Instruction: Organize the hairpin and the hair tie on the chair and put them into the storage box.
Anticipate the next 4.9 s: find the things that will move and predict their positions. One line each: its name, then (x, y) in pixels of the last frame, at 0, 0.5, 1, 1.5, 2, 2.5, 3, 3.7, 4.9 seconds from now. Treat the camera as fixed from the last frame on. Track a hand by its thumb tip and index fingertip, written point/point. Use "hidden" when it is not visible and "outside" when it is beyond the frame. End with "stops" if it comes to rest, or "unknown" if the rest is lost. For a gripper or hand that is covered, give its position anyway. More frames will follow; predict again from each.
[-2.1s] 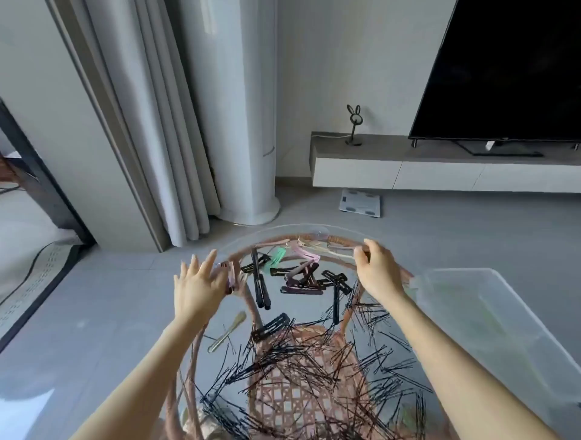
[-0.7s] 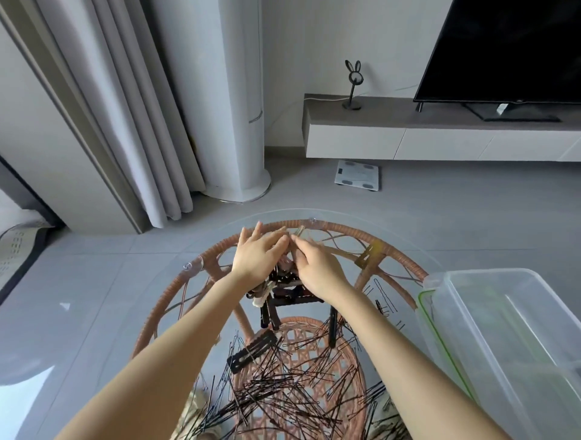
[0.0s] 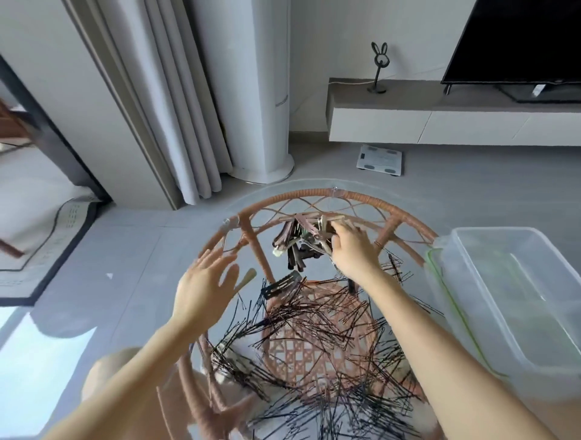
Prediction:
clear plastic storage box: (513, 299) (513, 299) (513, 299) (513, 299) (513, 299) (513, 299) (513, 299) (532, 303) (481, 296)
green-rimmed box lid: (497, 318) (497, 318) (497, 318) (497, 318) (497, 318) (497, 318) (497, 318) (510, 322) (461, 311)
pile of black bobby pins: (318, 354) (318, 354) (318, 339) (311, 358) (313, 350) (326, 356) (320, 346) (323, 321) (311, 316)
left hand: (235, 265)/(237, 256) (245, 273)/(248, 274) (257, 257)/(256, 239) (275, 333)/(271, 298) (258, 294)/(250, 268) outside/(288, 338) outside/(324, 348) (311, 327)/(305, 290) (301, 357)/(286, 299)
right hand: (334, 234)/(330, 218) (383, 285)/(376, 262) (389, 305)/(402, 280) (345, 341)/(341, 315) (362, 271)/(362, 253) outside/(378, 347) outside/(350, 350) (456, 318)/(478, 295) (327, 357)/(347, 306)

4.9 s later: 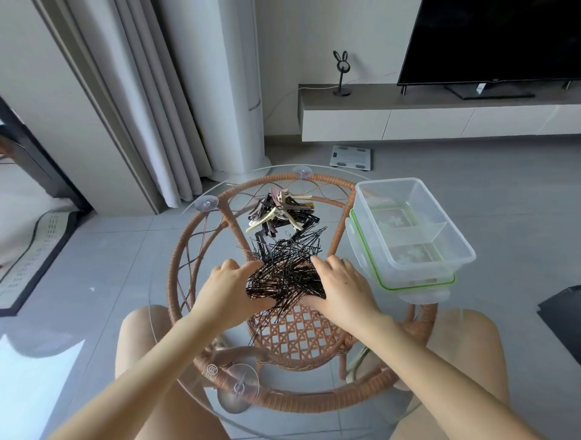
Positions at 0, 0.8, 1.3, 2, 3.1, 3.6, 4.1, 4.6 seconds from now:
pile of black bobby pins: (285, 272) (293, 281) (301, 284) (301, 284) (298, 276) (290, 271) (292, 280) (292, 280)
small bunch of black bobby pins: hidden (331, 251) (413, 224) (415, 241) (409, 253) stops
left hand: (276, 297)/(262, 255) (256, 274)/(258, 273) unknown
right hand: (297, 295)/(313, 256) (331, 250)/(328, 246) (424, 227)/(422, 222) (434, 220)/(428, 231) (318, 331)/(339, 261) (311, 280)/(311, 264) (346, 248)/(346, 230) (417, 253)/(409, 246)

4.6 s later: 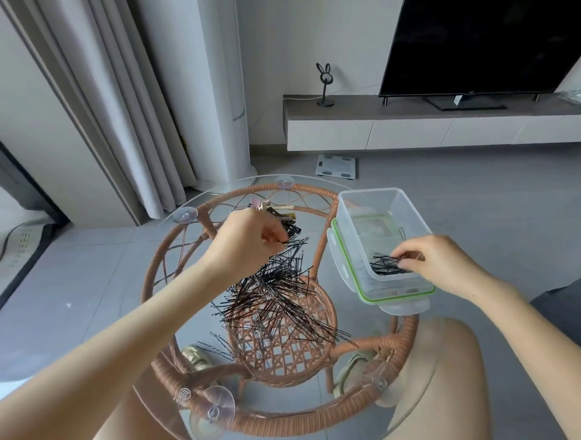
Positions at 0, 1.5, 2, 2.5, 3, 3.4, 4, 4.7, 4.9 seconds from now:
bunch of assorted hair clips: (277, 218) (254, 221) (255, 215) (262, 213) (255, 217) (255, 217) (261, 219) (244, 209) (246, 210)
left hand: (281, 243)/(286, 239) (254, 243)/(248, 212) (234, 234)/(243, 214) (223, 223)/(231, 215) (314, 198)/(320, 192) (367, 199)/(367, 202) (245, 221)/(229, 206) (233, 212)/(225, 207) (229, 207)/(222, 208)
right hand: (397, 264)/(389, 257) (252, 238)/(260, 195) (265, 216)/(267, 216) (277, 181)/(279, 185) (382, 189)/(385, 192) (366, 212)/(367, 209) (277, 213)/(303, 202) (276, 209)/(273, 208) (279, 194)/(277, 197)

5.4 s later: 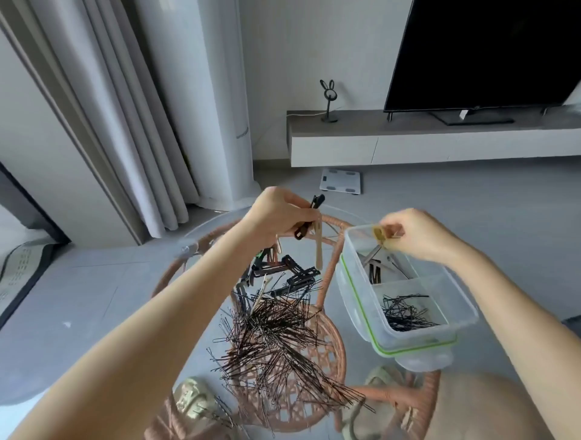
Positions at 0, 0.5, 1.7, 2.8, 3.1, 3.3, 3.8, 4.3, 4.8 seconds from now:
bunch of assorted hair clips: (277, 270) (277, 270) (244, 253) (279, 270) (279, 269) (278, 268) (276, 265) (257, 267) (265, 274)
pink snap hair clip: (261, 234) (261, 234) (239, 236) (238, 240) (238, 241) (238, 241) (236, 234) (250, 241) (238, 237)
left hand: (318, 215)/(316, 213) (389, 250)/(392, 244) (241, 250)/(234, 249) (239, 248)/(238, 257) (364, 236)/(352, 249) (392, 247)/(387, 241) (244, 239)/(238, 226) (243, 245)/(251, 240) (247, 236)/(236, 240)
right hand: (385, 243)/(379, 243) (429, 233)/(411, 235) (262, 247)/(258, 237) (380, 261)/(366, 251) (426, 231)/(410, 227) (433, 237)/(416, 231) (292, 272)/(288, 242) (244, 273)/(259, 251) (262, 260)/(261, 257)

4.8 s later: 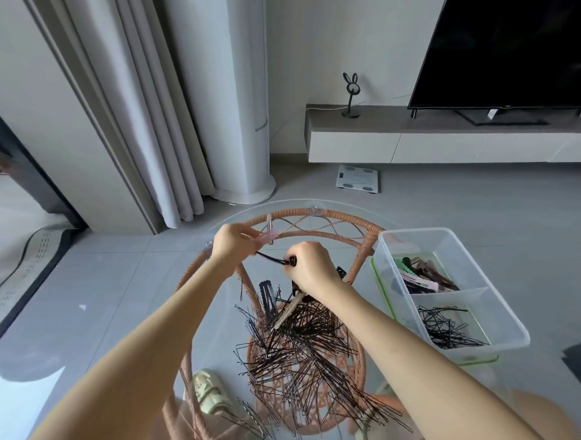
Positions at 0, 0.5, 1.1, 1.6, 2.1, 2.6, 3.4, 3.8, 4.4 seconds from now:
bunch of assorted hair clips: (295, 277) (321, 278) (321, 278) (321, 278) (311, 270) (303, 276) (364, 238) (446, 265) (431, 273)
pink snap hair clip: (267, 237) (268, 207) (417, 260) (421, 284) (421, 284) (421, 284) hidden hidden hidden
left hand: (273, 236)/(263, 239) (266, 218)/(262, 212) (394, 244)/(412, 252) (365, 213)/(376, 211) (277, 229)/(271, 218) (263, 237)/(266, 240) (316, 219)/(315, 217) (409, 244)/(416, 248) (278, 293)/(266, 289)
right hand: (289, 261)/(287, 258) (316, 215)/(321, 204) (420, 268)/(430, 270) (438, 230)/(423, 230) (297, 274)/(292, 241) (298, 290)/(301, 260) (359, 241)/(370, 225) (436, 259)/(441, 247) (351, 290)/(317, 272)

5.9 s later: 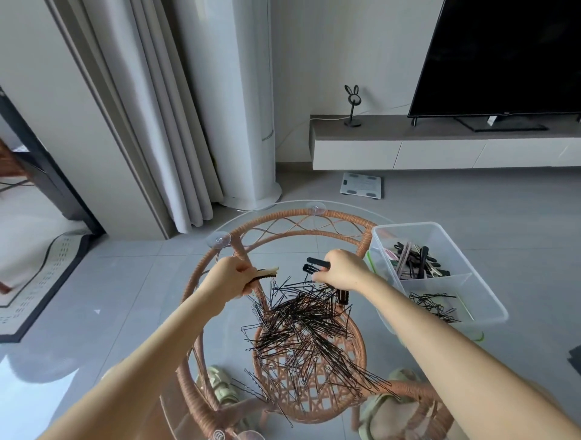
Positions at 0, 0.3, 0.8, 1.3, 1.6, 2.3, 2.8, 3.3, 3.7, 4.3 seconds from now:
pile of black bobby pins: (304, 328) (304, 328) (304, 328) (304, 328) (304, 328) (307, 331) (307, 327) (306, 327) (302, 350) (304, 359)
left hand: (255, 269)/(256, 283) (259, 252)/(260, 271) (400, 222)/(398, 237) (311, 268)/(312, 265) (283, 282)/(281, 270) (285, 286)/(290, 272) (300, 276)/(305, 266) (294, 281)/(301, 271) (292, 306)/(306, 309) (298, 414)/(280, 325)
right hand: (312, 275)/(327, 276) (320, 257)/(334, 270) (432, 242)/(424, 239) (361, 271)/(333, 264) (354, 276)/(334, 276) (414, 241)/(405, 237) (387, 236)/(387, 247) (323, 272)/(326, 257) (319, 320)/(307, 303) (338, 380)/(352, 322)

